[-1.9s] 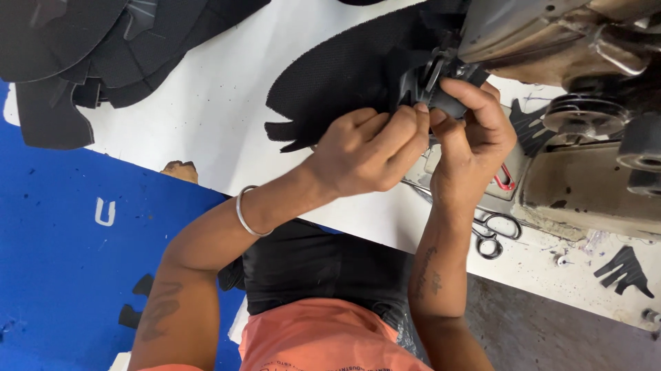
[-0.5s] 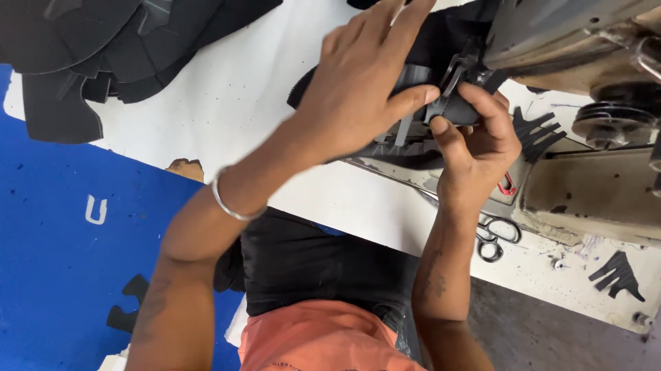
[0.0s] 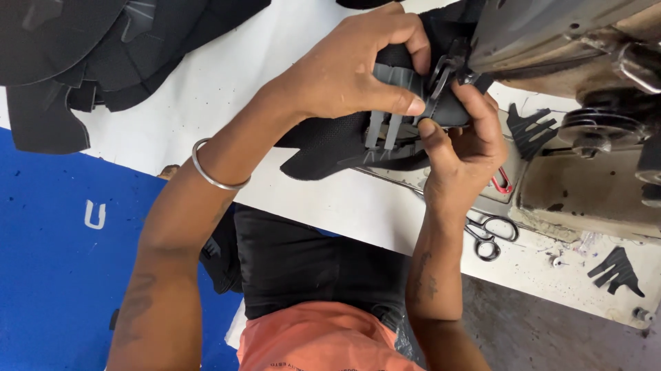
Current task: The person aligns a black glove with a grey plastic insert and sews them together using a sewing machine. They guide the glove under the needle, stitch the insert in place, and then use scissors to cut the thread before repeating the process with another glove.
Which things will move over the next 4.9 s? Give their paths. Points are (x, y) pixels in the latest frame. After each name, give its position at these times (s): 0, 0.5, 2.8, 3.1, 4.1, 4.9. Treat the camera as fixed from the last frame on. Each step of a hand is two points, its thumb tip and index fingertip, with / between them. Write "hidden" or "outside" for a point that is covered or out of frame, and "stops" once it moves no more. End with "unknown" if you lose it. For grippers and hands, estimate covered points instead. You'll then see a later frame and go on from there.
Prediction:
black fabric upper with grey insert: (387, 108) (369, 110) (406, 108) (406, 96) stops
black fabric upper with grey insert: hidden hidden (302, 61) (333, 37) (233, 45) (239, 66)
black-handled scissors: (471, 224) (471, 224) (471, 224) (467, 249) (289, 151) (330, 130)
left hand: (415, 112)/(410, 73) (412, 91)/(419, 57) (409, 109)/(411, 81) (332, 40)/outside (266, 88)/(253, 82) (246, 86)/(223, 77)
right hand: (424, 124)/(453, 93) (429, 109)/(459, 75) unknown

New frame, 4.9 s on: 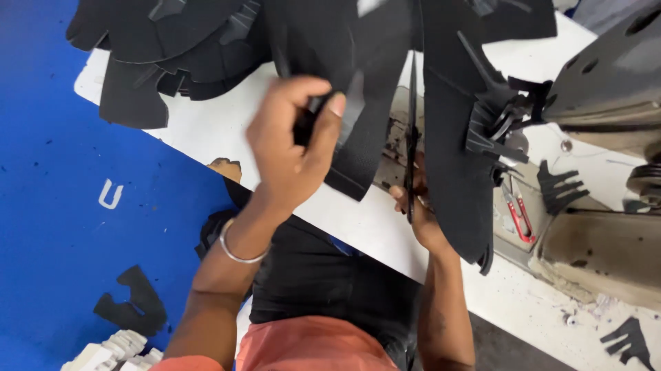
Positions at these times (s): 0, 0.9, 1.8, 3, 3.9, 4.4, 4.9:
black fabric upper with grey insert: (463, 129) (486, 169) (461, 159) (452, 142) (459, 152) (460, 149) (465, 152)
black fabric upper with grey insert: (336, 77) (231, 27) stops
black-handled scissors: (412, 144) (427, 207) stops
left hand: (340, 95)/(324, 85) (463, 157)/(491, 107) (459, 147)/(465, 123) (465, 152)/(469, 108) (477, 158)/(481, 115) stops
right hand: (396, 186)/(414, 160) (598, 208)/(636, 190) (491, 160)/(503, 137) (539, 189)/(547, 171) (526, 161)/(516, 161) (514, 154)/(501, 149) (508, 157)/(506, 169)

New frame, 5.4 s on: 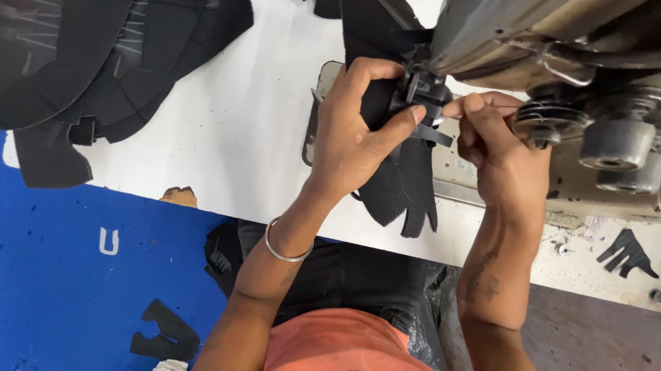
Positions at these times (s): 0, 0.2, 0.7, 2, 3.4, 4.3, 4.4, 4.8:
black fabric upper with grey insert: (395, 108) (393, 108) (388, 108) (356, 90) (390, 97) (400, 99) (402, 98) (401, 105)
left hand: (419, 109)/(397, 74) (421, 110)/(398, 71) (394, 107)/(386, 67) (401, 65)/(423, 55) (385, 71)/(389, 56) (396, 82)/(405, 65) (392, 78)/(404, 61) (403, 99)/(407, 81)
right hand: (467, 96)/(456, 110) (451, 104)/(459, 107) (432, 114)/(437, 76) (398, 102)/(435, 87) unknown

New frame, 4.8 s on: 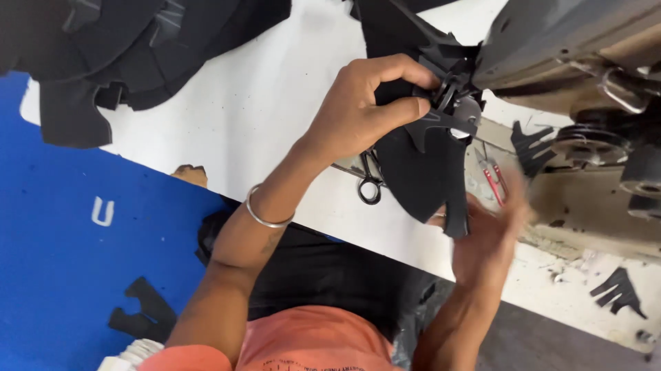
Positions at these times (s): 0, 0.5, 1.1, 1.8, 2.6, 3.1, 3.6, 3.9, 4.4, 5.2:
black fabric upper with grey insert: (423, 113) (380, 110) (400, 83) (420, 106) (422, 97) (420, 99) (420, 101) (421, 101) (418, 100) (427, 132)
left hand: (426, 108)/(432, 91) (428, 133)/(426, 119) (417, 105)/(404, 97) (420, 117)/(407, 88) (421, 104)/(409, 86) (420, 104)/(409, 85) (422, 102)/(409, 86) (421, 97)/(410, 81) (432, 104)/(403, 76) (431, 109)/(414, 74)
right hand: (529, 205)/(499, 169) (458, 124)/(454, 101) (441, 123)/(441, 99) (454, 120)/(468, 99) (461, 100)/(457, 109) (480, 112)/(469, 109) (462, 103)/(460, 105) (457, 100)/(460, 112) (455, 103)/(451, 106) (512, 149)/(540, 130)

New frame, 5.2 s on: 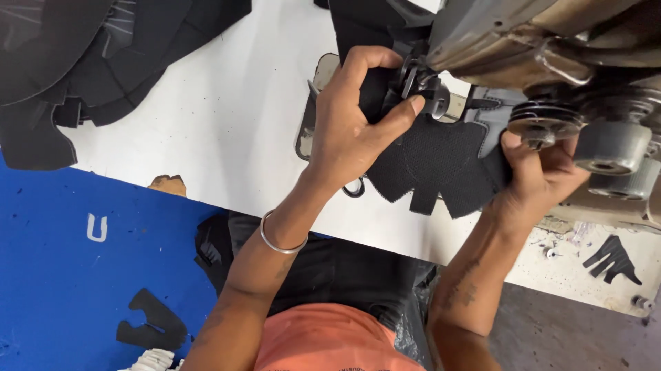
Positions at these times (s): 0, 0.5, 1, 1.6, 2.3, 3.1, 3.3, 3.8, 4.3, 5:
black fabric upper with grey insert: (418, 124) (403, 107) (404, 101) (403, 100) (402, 104) (366, 94) (369, 94) (375, 105) (423, 125) (420, 120)
left hand: (418, 100)/(396, 64) (421, 100)/(400, 62) (418, 106)/(402, 65) (424, 104)/(402, 60) (400, 109)/(384, 59) (395, 74)/(451, 37) (400, 72)/(448, 25) (399, 73)/(427, 56) (386, 100)/(395, 56) (392, 97)/(396, 61)
right hand: (511, 133)/(541, 109) (493, 97)/(508, 89) (452, 98)/(454, 109) (469, 93)/(474, 91) (429, 119)/(434, 69) (396, 107)/(454, 86) (405, 104)/(459, 81) (389, 190)/(432, 157) (444, 172)/(483, 128) (448, 167)/(489, 126)

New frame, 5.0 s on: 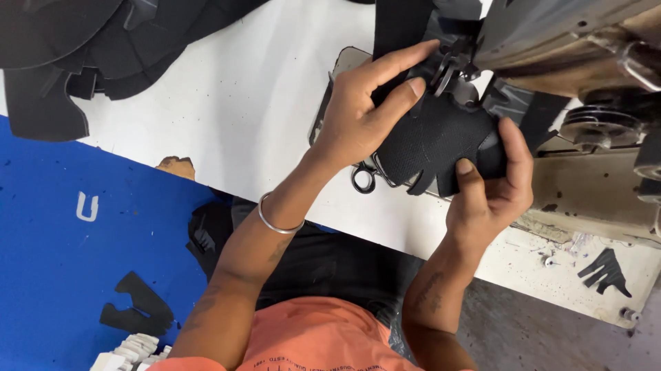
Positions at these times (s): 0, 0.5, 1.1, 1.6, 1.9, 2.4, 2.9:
black fabric upper with grey insert: (439, 113) (438, 114) (406, 81) (455, 108) (453, 112) (429, 37) (429, 37)
left hand: (419, 85)/(427, 49) (409, 86)/(428, 61) (450, 108)/(431, 80) (422, 83)/(444, 51) (420, 69)/(458, 33) (312, 109)/(281, 61) (279, 145)/(273, 122)
right hand: (462, 162)/(507, 123) (462, 162)/(496, 139) (520, 100)/(536, 77) (461, 165)/(481, 145) (463, 162)/(484, 150) (528, 148)/(532, 142) (550, 119)/(549, 111)

